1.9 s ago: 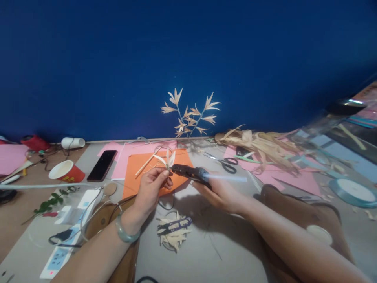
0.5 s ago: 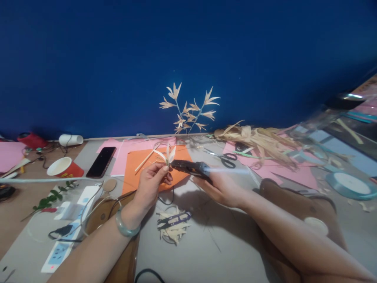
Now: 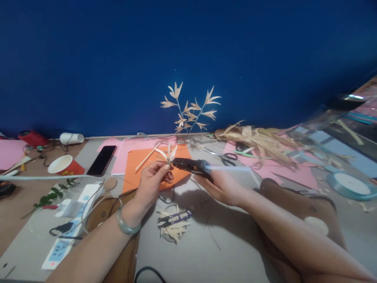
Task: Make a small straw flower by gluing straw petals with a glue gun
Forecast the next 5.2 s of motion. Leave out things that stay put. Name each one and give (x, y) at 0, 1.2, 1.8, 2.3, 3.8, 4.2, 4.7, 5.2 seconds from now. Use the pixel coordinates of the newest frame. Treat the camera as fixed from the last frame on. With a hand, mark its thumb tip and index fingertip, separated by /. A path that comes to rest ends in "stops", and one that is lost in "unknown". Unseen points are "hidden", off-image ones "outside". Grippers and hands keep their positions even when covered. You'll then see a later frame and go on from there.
black hot glue gun: (192, 167) (192, 166) (193, 166) (193, 166) (195, 165) (194, 166) (200, 156) (208, 159)
right hand: (195, 175)/(192, 177) (195, 175)/(192, 176) (195, 175)/(191, 175) (195, 175)/(192, 175) (197, 175)/(193, 175) (196, 176)/(192, 176) (211, 164)/(206, 156) (218, 166)/(215, 160)

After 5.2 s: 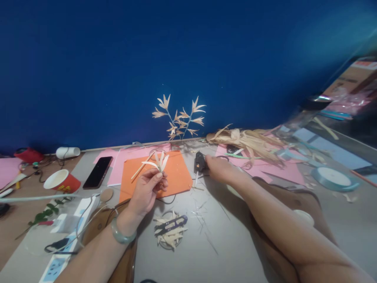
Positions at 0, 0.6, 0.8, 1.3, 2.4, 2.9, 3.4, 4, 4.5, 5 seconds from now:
small straw flower: (160, 164) (164, 168) (167, 169) stops
left hand: (162, 173)/(160, 174) (167, 177)/(164, 178) (169, 178)/(165, 179) (168, 177)/(165, 179) (171, 177)/(167, 179) (168, 178)/(166, 180) stops
right hand: (210, 169)/(208, 163) (190, 179)/(184, 170) (181, 194)/(171, 178) (180, 193)/(169, 177) (180, 196)/(167, 178) (182, 195)/(167, 179) stops

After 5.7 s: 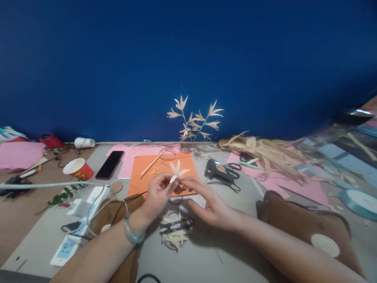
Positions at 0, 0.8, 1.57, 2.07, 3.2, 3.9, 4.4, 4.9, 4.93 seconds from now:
small straw flower: (177, 172) (177, 172) (177, 173) (177, 172) (173, 166) (167, 165) (167, 163) (170, 168) (170, 168)
left hand: (180, 179)/(180, 183) (179, 180)/(179, 185) (179, 180)/(179, 184) (182, 178)/(179, 183) (176, 176)/(173, 178) (172, 175)/(170, 175) (172, 173)/(170, 173) (175, 177)/(173, 177) (174, 177)/(173, 177)

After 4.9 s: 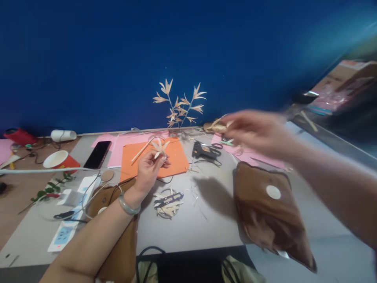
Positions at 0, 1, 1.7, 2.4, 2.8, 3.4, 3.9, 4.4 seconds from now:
small straw flower: (160, 149) (160, 146) (160, 148) (162, 149) (172, 157) (173, 158) (174, 158) (172, 161)
left hand: (165, 156)/(164, 157) (165, 155)/(163, 155) (166, 156)/(163, 156) (169, 157)/(165, 159) (176, 164)/(173, 168) (179, 164)/(175, 169) (180, 165)/(176, 169) (178, 165)/(174, 165)
right hand: (232, 128)/(223, 122) (179, 195)/(175, 195) (179, 202)/(181, 206) (183, 162)/(183, 162) (185, 161)/(182, 163) (179, 162)/(178, 163) (179, 161)/(180, 164) (182, 159)/(185, 164)

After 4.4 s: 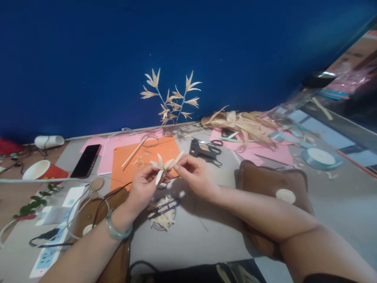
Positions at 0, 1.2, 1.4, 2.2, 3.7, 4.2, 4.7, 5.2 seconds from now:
small straw flower: (162, 168) (170, 180) (170, 180) (170, 183) (163, 178) (163, 180) (158, 168) (168, 177)
single straw petal: (176, 161) (177, 167) (178, 168) (179, 170) (169, 170) (168, 173) (163, 159) (177, 171)
left hand: (169, 173)/(166, 171) (170, 180)/(168, 170) (170, 181)/(169, 170) (169, 182)/(171, 177) (168, 180)/(165, 178) (167, 179)/(164, 178) (166, 173)/(166, 175) (170, 181)/(168, 186)
right hand: (174, 165)/(177, 171) (177, 168)/(181, 175) (175, 169)/(180, 177) (174, 177)/(179, 182) unknown

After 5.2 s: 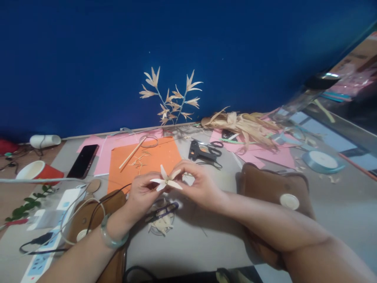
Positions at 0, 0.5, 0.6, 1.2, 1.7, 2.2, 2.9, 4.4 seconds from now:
small straw flower: (167, 181) (164, 183) (165, 182) (167, 187) (168, 188) (165, 184) (165, 185) (155, 169)
single straw petal: (176, 174) (173, 175) (172, 175) (174, 178) (174, 177) (174, 176) (174, 171) (163, 159)
left hand: (169, 184)/(167, 189) (168, 185)/(168, 184) (168, 185)/(168, 183) (165, 188)/(169, 187) (165, 188)/(169, 188) (167, 186)/(169, 188) (167, 187)/(166, 193) (162, 175)/(163, 178)
right hand: (170, 181)/(173, 182) (170, 184)/(175, 181) (170, 185)/(175, 184) (171, 187)/(173, 185) (174, 187)/(178, 192) (174, 188)/(173, 190) (172, 188)/(170, 188) (188, 158)/(188, 157)

